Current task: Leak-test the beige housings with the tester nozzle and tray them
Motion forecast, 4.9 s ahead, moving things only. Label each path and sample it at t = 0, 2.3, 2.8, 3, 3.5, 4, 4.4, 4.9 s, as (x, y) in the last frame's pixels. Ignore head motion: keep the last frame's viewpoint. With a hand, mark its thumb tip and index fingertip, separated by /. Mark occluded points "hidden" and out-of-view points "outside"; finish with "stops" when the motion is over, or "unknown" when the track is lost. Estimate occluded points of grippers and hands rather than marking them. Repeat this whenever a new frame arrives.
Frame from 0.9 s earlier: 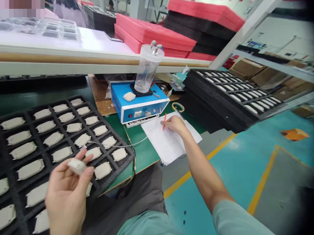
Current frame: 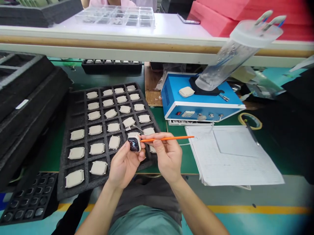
orange stick: (168, 138) (220, 133) stops
tester nozzle with clear tube: (136, 127) (136, 127) (136, 127) (136, 127) (136, 127) (128, 132) (121, 137) (111, 144)
beige housing: (114, 142) (114, 142) (114, 142) (114, 142) (114, 145) (114, 145) (106, 145) (106, 148)

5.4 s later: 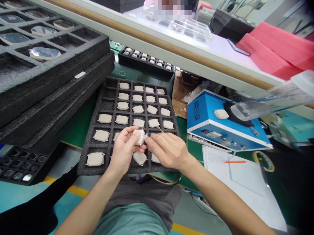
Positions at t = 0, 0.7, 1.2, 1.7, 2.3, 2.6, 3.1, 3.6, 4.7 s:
tester nozzle with clear tube: (148, 135) (145, 133) (163, 127) (167, 129) (166, 135) (167, 134) (167, 134) (167, 134) (169, 132)
beige housing: (139, 137) (137, 134) (139, 134) (150, 131) (159, 131) stops
left hand: (143, 132)/(138, 129) (141, 133)/(141, 129) (146, 134)/(142, 129) (151, 133)/(144, 122) (158, 137)/(153, 130) (158, 138)/(153, 130) (159, 138)/(153, 131) (159, 138)/(154, 131) (157, 136)/(150, 127)
right hand: (148, 144)/(144, 142) (138, 136)/(144, 129) (220, 162)/(220, 166) (177, 137)/(175, 135) (175, 139)/(172, 135) (177, 139)/(172, 135) (177, 139)/(173, 135) (177, 138)/(173, 136) (180, 134)/(171, 131)

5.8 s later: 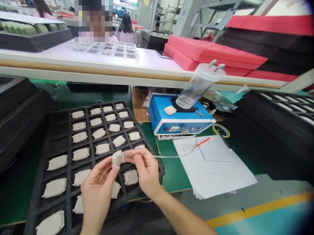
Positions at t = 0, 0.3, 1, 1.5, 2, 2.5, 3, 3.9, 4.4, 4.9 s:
tester nozzle with clear tube: (127, 157) (128, 156) (128, 155) (135, 156) (130, 165) (127, 167) (135, 164) (133, 161) (132, 161) (132, 158)
beige housing: (117, 159) (117, 158) (117, 157) (107, 163) (109, 174) (105, 168) stops
beige housing: hidden hidden hidden outside outside outside outside (125, 160) (125, 160) (122, 159)
left hand: (121, 165)/(113, 158) (120, 165)/(113, 157) (120, 164)/(113, 156) (101, 166)/(102, 157) (110, 178)/(113, 172) unknown
right hand: (135, 154)/(129, 154) (136, 154)/(129, 154) (137, 153)/(129, 153) (146, 155)/(141, 154) (141, 161)/(138, 160) (137, 165)/(135, 164) (142, 163)/(140, 161) (140, 163)/(136, 161) (139, 163)/(135, 162) (138, 159)/(134, 158)

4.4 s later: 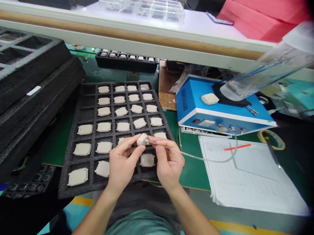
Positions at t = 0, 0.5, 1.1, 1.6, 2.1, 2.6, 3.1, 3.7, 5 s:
beige housing: (142, 140) (139, 138) (137, 136) (140, 137) (142, 139) (139, 137) (142, 139) (85, 119) (85, 114)
beige housing: outside outside outside outside outside outside outside outside (134, 139)
left hand: (145, 145)/(143, 135) (145, 142)/(140, 133) (145, 140)/(137, 131) (147, 142)/(141, 133) (146, 144)/(143, 134) (147, 141)/(139, 132) (137, 142)/(135, 131) (82, 129)/(90, 124) (138, 140)/(128, 132)
right hand: (159, 146)/(155, 144) (159, 142)/(155, 140) (160, 140)/(155, 138) (159, 141)/(155, 139) (159, 143)/(154, 142) (159, 140)/(154, 138) (161, 144)/(157, 143) (157, 147)/(153, 145) (163, 146)/(157, 143)

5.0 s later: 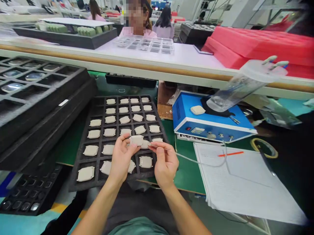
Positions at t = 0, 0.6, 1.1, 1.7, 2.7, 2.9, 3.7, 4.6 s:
left hand: (139, 141)/(131, 135) (142, 143)/(137, 137) (142, 144)/(137, 137) (143, 144)/(137, 137) (142, 142)/(135, 135) stops
right hand: (159, 147)/(154, 145) (156, 145)/(153, 142) (156, 145)/(152, 142) (155, 144)/(151, 142) (155, 142)/(151, 138) stops

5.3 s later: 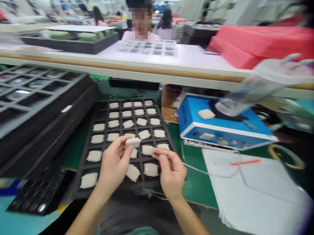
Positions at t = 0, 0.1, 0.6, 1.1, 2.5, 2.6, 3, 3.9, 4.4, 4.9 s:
tester nozzle with clear tube: (156, 153) (154, 153) (150, 155) (151, 161) (152, 152) (152, 152) (152, 152) (152, 149) (155, 147) (154, 148)
beige housing: (132, 142) (124, 132) (96, 118) (100, 116) stops
beige housing: hidden hidden outside hidden (145, 150) (145, 150) (144, 150) (142, 147) (139, 146) hidden
left hand: (131, 141)/(130, 135) (120, 134)/(121, 127) (100, 127)/(98, 119) unknown
right hand: (160, 154)/(156, 152) (160, 155)/(155, 152) (157, 157)/(153, 155) (155, 161)/(153, 158) (158, 156)/(152, 154) (157, 156)/(152, 154) (157, 156)/(152, 153) (157, 153)/(152, 150) (157, 150)/(151, 148) (156, 149)/(151, 146)

